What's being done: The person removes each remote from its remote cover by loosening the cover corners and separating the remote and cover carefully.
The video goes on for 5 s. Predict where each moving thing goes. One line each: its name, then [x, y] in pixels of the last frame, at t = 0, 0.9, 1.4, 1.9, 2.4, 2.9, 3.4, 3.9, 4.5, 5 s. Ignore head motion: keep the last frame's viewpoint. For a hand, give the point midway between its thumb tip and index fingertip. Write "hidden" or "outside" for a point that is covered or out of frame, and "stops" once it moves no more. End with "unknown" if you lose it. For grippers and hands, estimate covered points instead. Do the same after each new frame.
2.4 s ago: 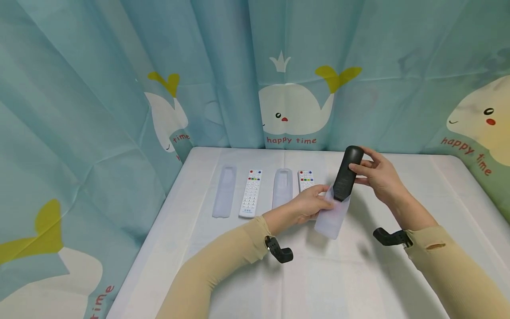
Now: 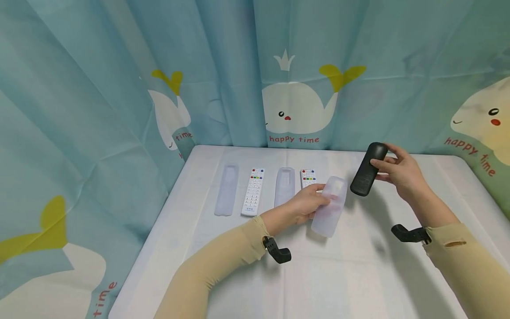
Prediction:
black remote control: [368, 169] [370, 174] [371, 173] [372, 173] [373, 171] [374, 181] [373, 191] [373, 196] stops
right hand: [379, 151] [375, 162] [376, 163] [377, 169] [380, 173] [378, 185] [383, 198] [384, 209] [386, 209] [387, 202]

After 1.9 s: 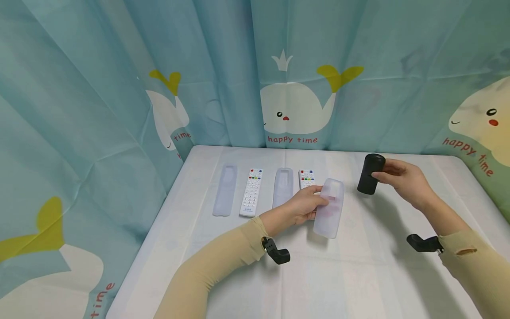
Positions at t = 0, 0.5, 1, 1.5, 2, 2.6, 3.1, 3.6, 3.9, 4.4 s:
black remote control: [370, 174] [371, 172] [372, 181] [371, 192] [371, 196] [371, 199] [371, 199] [370, 199] [370, 198] hidden
right hand: [375, 170] [378, 173] [376, 186] [381, 198] [382, 209] [384, 209] [385, 203] [375, 200] [370, 198] unknown

